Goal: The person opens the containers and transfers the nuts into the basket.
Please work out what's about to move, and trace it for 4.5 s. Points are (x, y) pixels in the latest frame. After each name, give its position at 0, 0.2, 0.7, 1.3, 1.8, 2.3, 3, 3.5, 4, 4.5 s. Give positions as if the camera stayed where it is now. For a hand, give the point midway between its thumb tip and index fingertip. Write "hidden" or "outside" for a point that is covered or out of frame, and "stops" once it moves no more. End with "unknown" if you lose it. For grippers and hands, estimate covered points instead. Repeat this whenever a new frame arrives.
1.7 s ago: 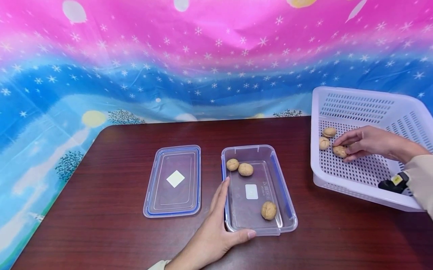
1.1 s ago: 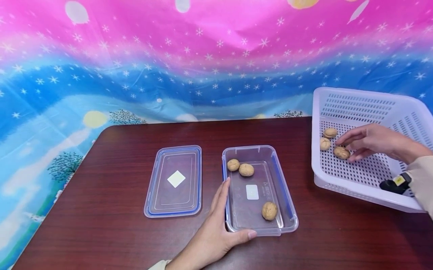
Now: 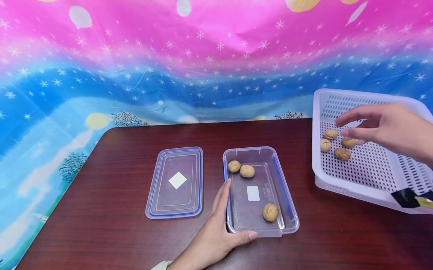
large tan walnut: (247, 171) (247, 171) (247, 171) (247, 171) (246, 171) (244, 176) (244, 183) (248, 181) (284, 165) (347, 121)
right hand: (340, 130) (324, 139) (278, 166) (251, 168) (246, 171) (245, 176) (243, 184) (245, 183) (281, 167) (345, 121)

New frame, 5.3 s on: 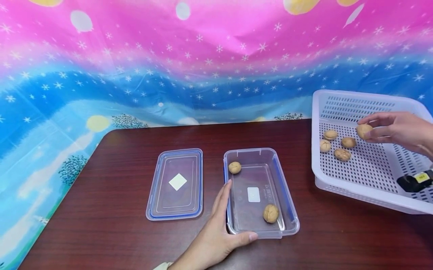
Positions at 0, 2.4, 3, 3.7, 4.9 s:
large tan walnut: (365, 131) (364, 151) stops
small tan walnut: (234, 167) (234, 167) (234, 167) (234, 167) (236, 184)
right hand: (360, 131) (351, 125) (299, 139) (244, 167) (237, 185)

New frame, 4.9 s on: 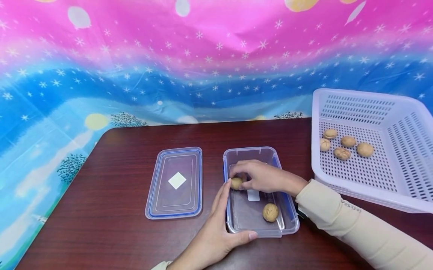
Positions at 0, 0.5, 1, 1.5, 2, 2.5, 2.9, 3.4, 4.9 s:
small tan walnut: (236, 183) (237, 184) (238, 177) (252, 168) (305, 144) (341, 137) (345, 140) (338, 153) (331, 161)
right hand: (237, 184) (239, 185) (238, 178) (251, 169) (306, 144) (341, 136) (344, 139) (340, 153) (335, 153)

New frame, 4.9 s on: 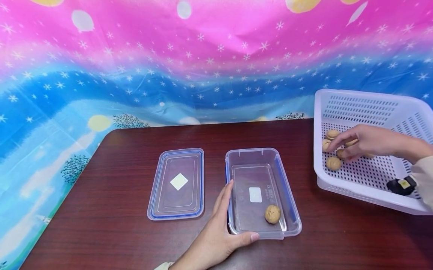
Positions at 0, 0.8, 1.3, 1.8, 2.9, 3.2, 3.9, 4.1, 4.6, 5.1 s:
round tan walnut: (273, 214) (273, 214) (273, 214) (273, 214) (262, 225) (260, 225) (259, 225) (259, 224) (260, 216) (297, 186)
right hand: (337, 154) (321, 163) (279, 192) (259, 207) (258, 224) (256, 223) (259, 228) (260, 228) (262, 219) (298, 183)

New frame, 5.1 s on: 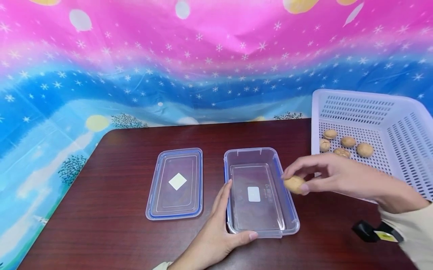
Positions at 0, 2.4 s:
round tan walnut: (295, 184) (354, 175)

